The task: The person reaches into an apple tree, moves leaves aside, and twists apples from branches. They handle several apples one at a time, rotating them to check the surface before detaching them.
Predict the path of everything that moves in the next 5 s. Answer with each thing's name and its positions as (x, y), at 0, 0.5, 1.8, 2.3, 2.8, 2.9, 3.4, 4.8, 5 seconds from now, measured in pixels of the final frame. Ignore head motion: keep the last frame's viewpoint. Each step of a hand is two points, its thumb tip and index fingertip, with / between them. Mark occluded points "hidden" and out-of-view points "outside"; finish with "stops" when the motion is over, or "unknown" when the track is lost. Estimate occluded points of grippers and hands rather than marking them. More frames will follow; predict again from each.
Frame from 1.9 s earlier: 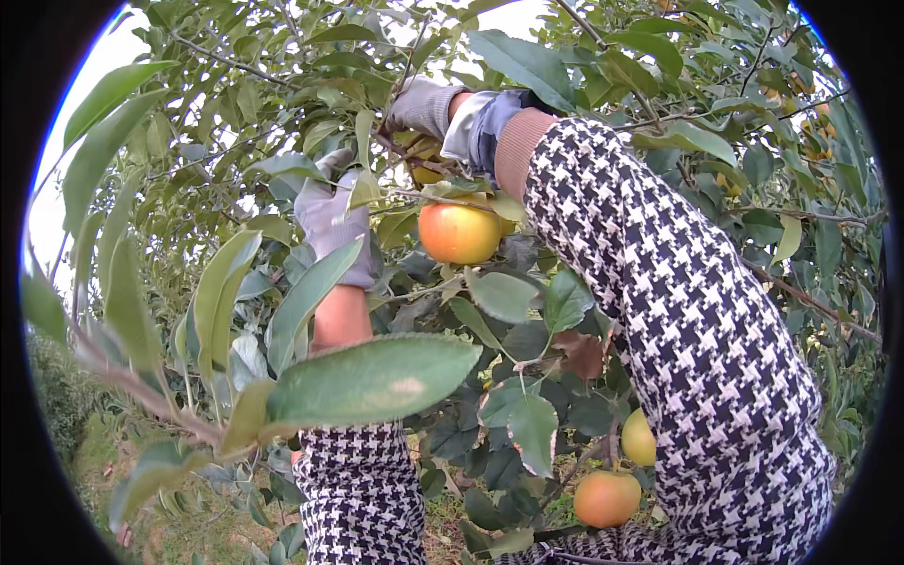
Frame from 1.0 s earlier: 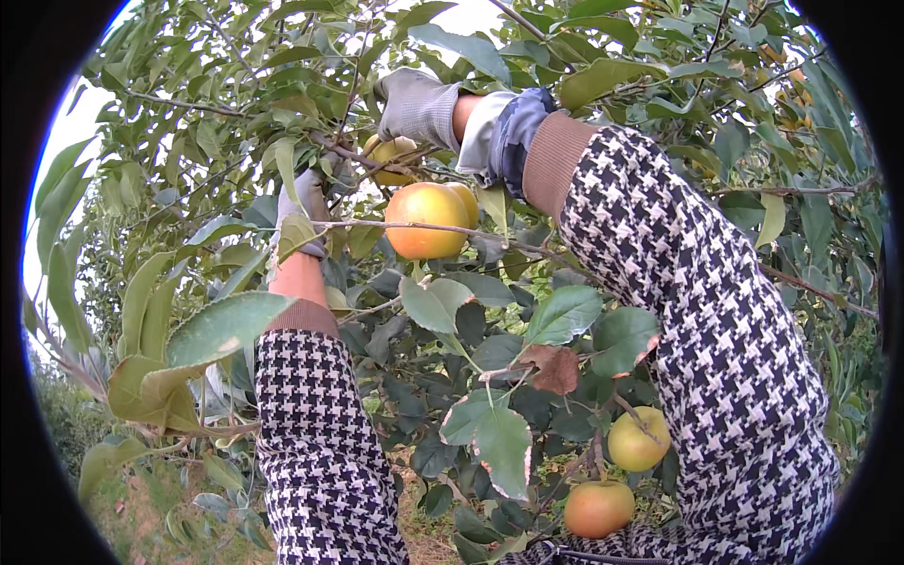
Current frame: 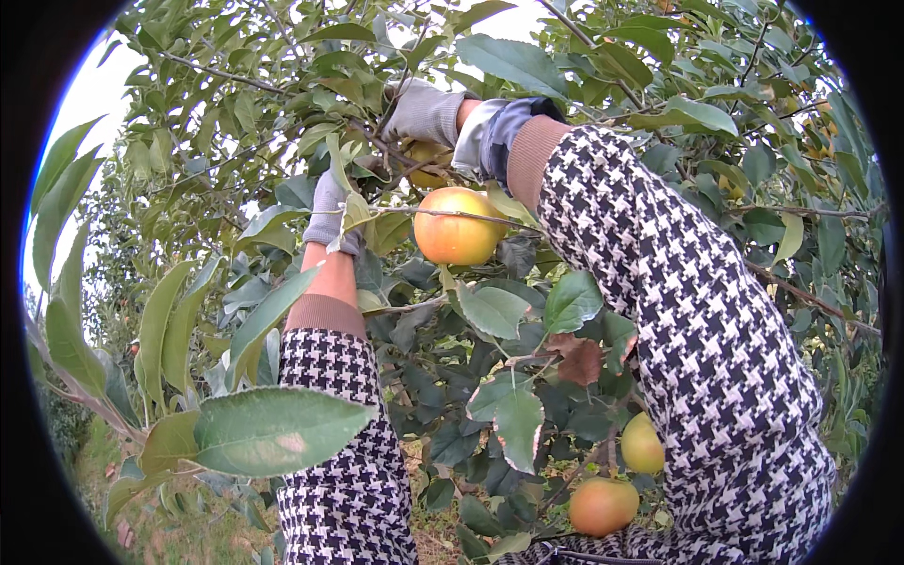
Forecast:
red-blushed yellow apple: (456, 227) (456, 227) (456, 227) (456, 227) (456, 227) (456, 227) (429, 217) (436, 227) (436, 227)
left hand: (357, 158)/(360, 154) (363, 134)/(365, 134) (387, 253)/(402, 252) (393, 267)/(406, 263) (414, 325)/(433, 316) (418, 318)/(436, 308) (386, 242)/(383, 221) (437, 278)/(431, 264) (450, 254)/(440, 239)
right hand: (384, 143)/(380, 121) (400, 138)/(403, 111) (443, 203)/(432, 195) (481, 179)/(481, 169) (450, 158)/(441, 164) (457, 168)/(454, 176) (518, 144)/(517, 154) (478, 237)/(472, 228) (482, 252)/(473, 242)

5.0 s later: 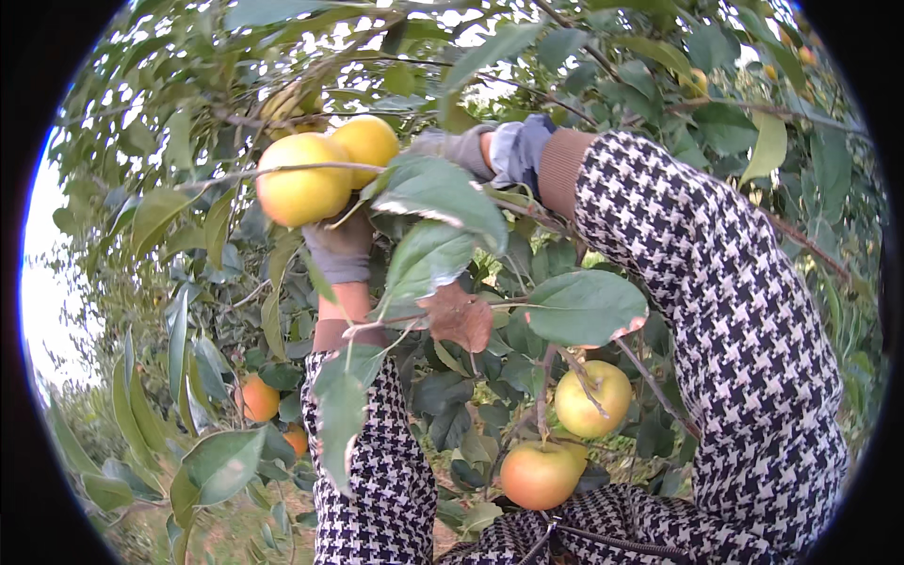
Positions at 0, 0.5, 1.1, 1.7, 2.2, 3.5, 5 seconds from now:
red-blushed yellow apple: (302, 179) (344, 142) (281, 156) (332, 210) stops
left hand: (364, 195)/(350, 182) (381, 158)/(377, 144) (314, 184)/(306, 166) (398, 227)/(402, 205) (416, 272)/(410, 234) (533, 497)/(547, 463) (504, 498)/(522, 472)
right hand: (402, 182)/(392, 175) (428, 185)/(426, 184) (435, 192)/(441, 194) (397, 190)/(395, 189) (375, 122)/(355, 114) (343, 177)/(304, 155) (418, 130)/(423, 130)

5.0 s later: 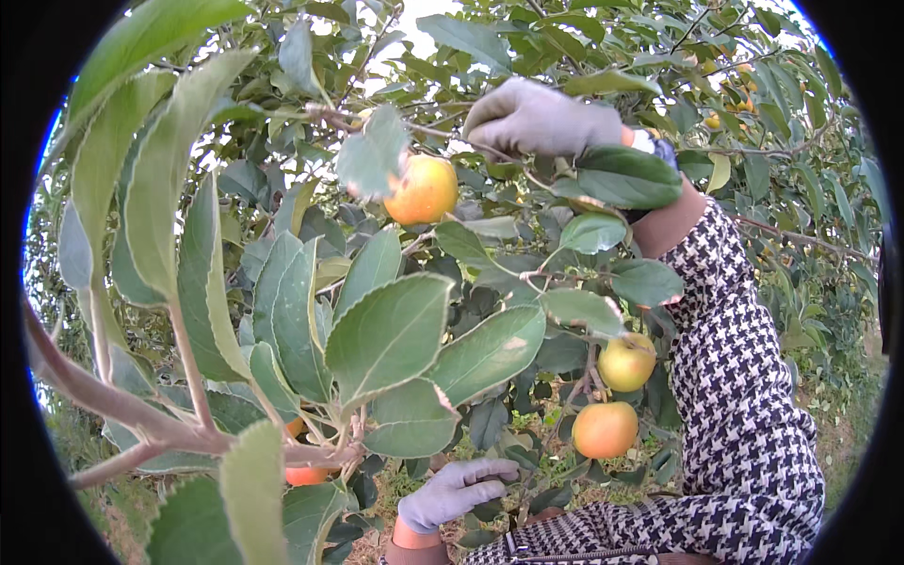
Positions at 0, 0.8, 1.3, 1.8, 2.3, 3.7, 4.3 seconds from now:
left hand: (501, 490)/(515, 466) (420, 298)/(423, 284) (397, 171)/(398, 166) (397, 127)/(399, 124) (377, 119)/(381, 117) (419, 129)/(419, 117) (432, 142)/(437, 128)
right hand: (470, 139)/(468, 139) (428, 284)/(424, 278) (450, 437)/(450, 413) (466, 453)/(470, 428) (471, 427)/(471, 402) (483, 313)/(487, 295) (497, 356)/(493, 337)

